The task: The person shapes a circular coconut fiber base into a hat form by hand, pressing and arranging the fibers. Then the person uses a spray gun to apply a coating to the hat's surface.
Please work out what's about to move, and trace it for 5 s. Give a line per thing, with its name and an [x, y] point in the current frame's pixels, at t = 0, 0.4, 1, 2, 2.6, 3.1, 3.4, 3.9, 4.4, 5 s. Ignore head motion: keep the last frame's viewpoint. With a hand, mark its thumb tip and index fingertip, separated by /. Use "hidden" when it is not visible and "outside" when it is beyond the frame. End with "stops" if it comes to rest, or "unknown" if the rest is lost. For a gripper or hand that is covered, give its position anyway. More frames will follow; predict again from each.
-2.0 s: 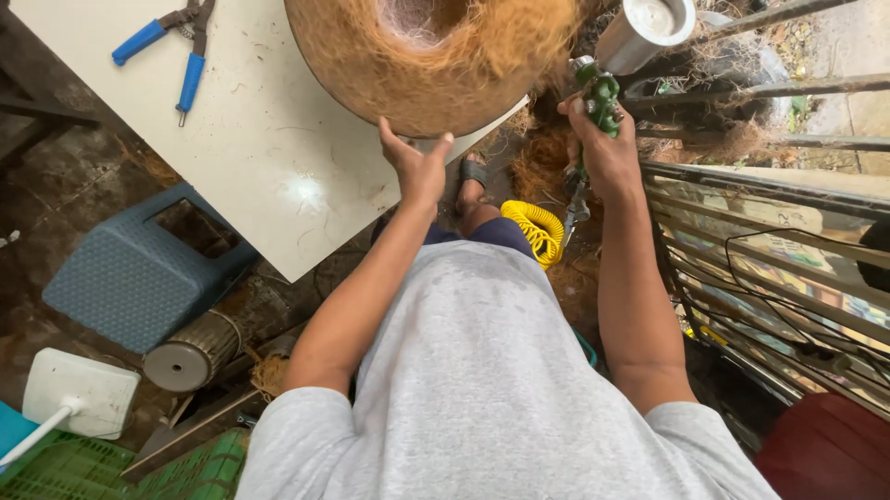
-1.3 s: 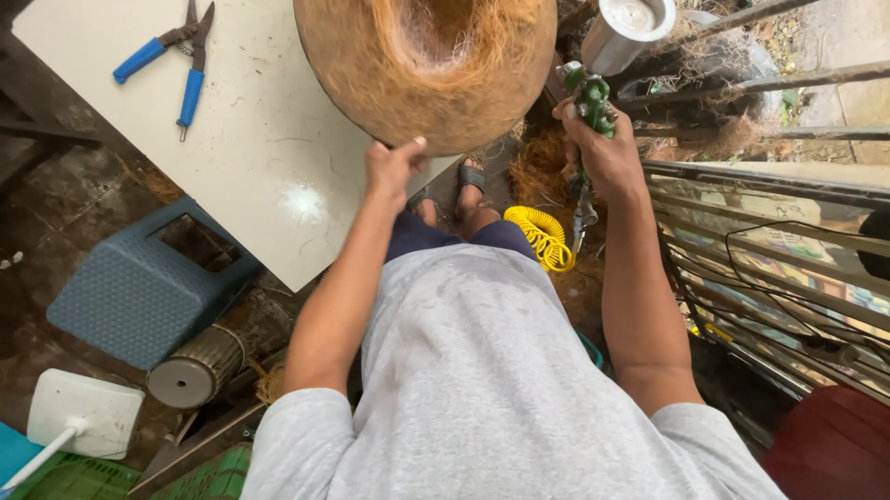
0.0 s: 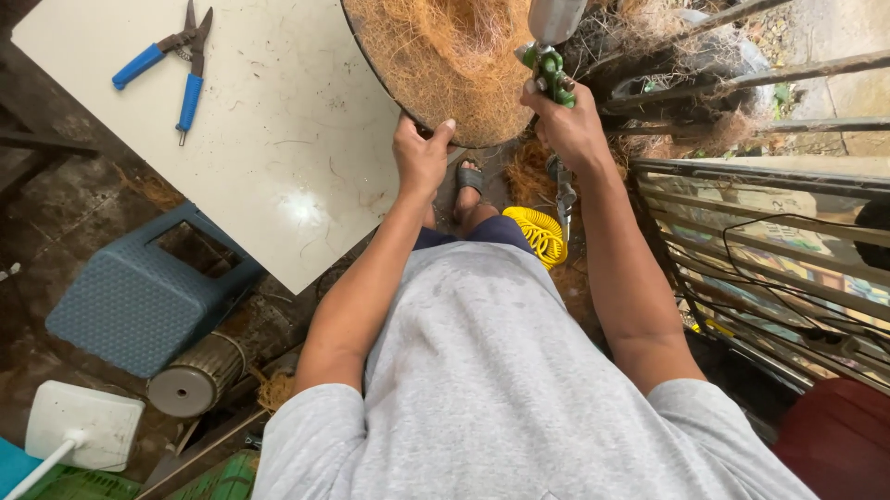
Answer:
green spray gun with metal cup: [549, 65] [546, 67] [558, 62] [542, 58] [579, 24] [588, 12] outside [539, 14] outside outside
left hand: [450, 124]/[436, 122] [452, 127]/[437, 125] [451, 130]/[436, 129] [446, 135]/[432, 132] [445, 138]/[428, 146] [446, 140]/[429, 147] [447, 140]/[433, 137] [449, 139]/[432, 143] [444, 142]/[424, 151] [423, 137]/[404, 140]
right hand: [524, 91]/[529, 102] [524, 93]/[528, 104] [535, 81]/[542, 98] [519, 84]/[522, 95] [548, 46]/[555, 71] [557, 37]/[562, 65] [538, 33]/[541, 55] [515, 41]/[518, 57] [534, 5]/[538, 36] [562, 18]/[562, 43]

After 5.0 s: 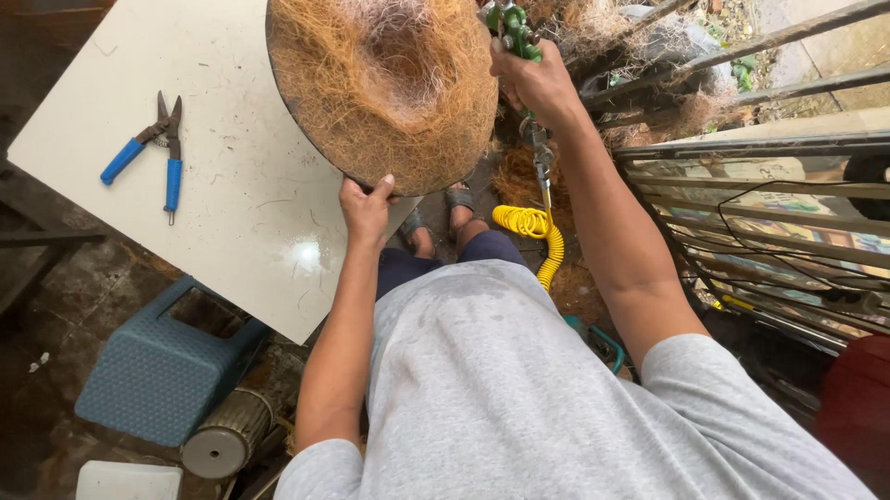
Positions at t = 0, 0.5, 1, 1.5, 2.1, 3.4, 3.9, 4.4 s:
round coconut fiber hat form: [385, 81] [384, 82] [387, 83] [391, 79] [390, 79] [378, 85] [357, 66] [344, 57]
green spray gun with metal cup: [512, 22] [504, 33] [442, 60] [447, 8] [499, 2] [451, 79] [517, 63] [492, 61]
left hand: [391, 176]/[374, 183] [391, 177]/[369, 192] [394, 174]/[370, 191] [392, 178]/[368, 194] [387, 177]/[360, 194] [359, 170]/[331, 180] [356, 159]/[346, 161] [361, 144]/[350, 141]
right hand: [490, 50]/[497, 72] [483, 71]/[489, 81] [432, 92]/[443, 95] [433, 40]/[446, 56] [478, 33]/[483, 51] [443, 106]/[459, 115] [493, 87]/[500, 106] [475, 90]/[489, 100]

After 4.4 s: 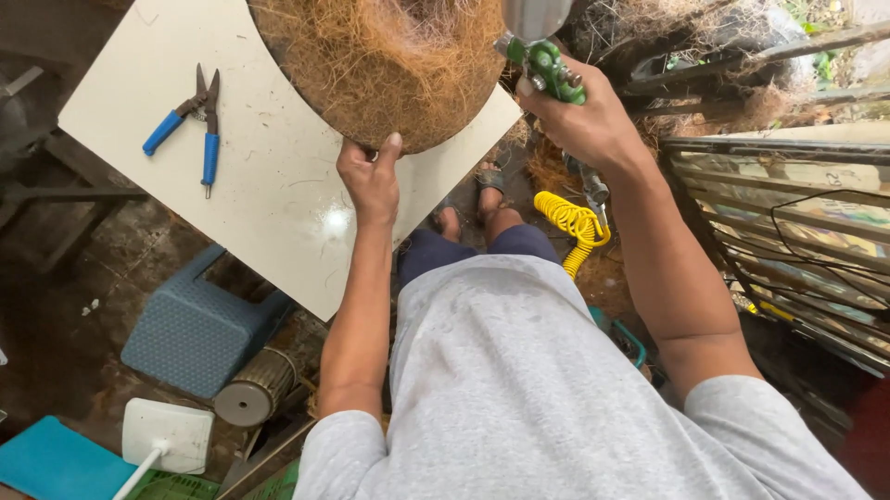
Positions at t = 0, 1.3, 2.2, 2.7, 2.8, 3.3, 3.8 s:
round coconut fiber hat form: [382, 42] [371, 55] [395, 58] [395, 55] [404, 61] [402, 74] [409, 88]
green spray gun with metal cup: [542, 60] [514, 57] [493, 74] [536, 69] [572, 51] [710, 25] [477, 110]
left hand: [395, 135]/[383, 131] [384, 141]/[361, 158] [393, 144]/[379, 144] [393, 146]/[377, 148] [394, 151]/[378, 145] [356, 159]/[334, 150] [343, 150]/[300, 136]
right hand: [520, 90]/[534, 102] [495, 93]/[517, 103] [480, 110]/[502, 129] [515, 100]/[519, 99] [542, 85]/[544, 70] [656, 41]/[649, 45] [465, 137]/[468, 133]

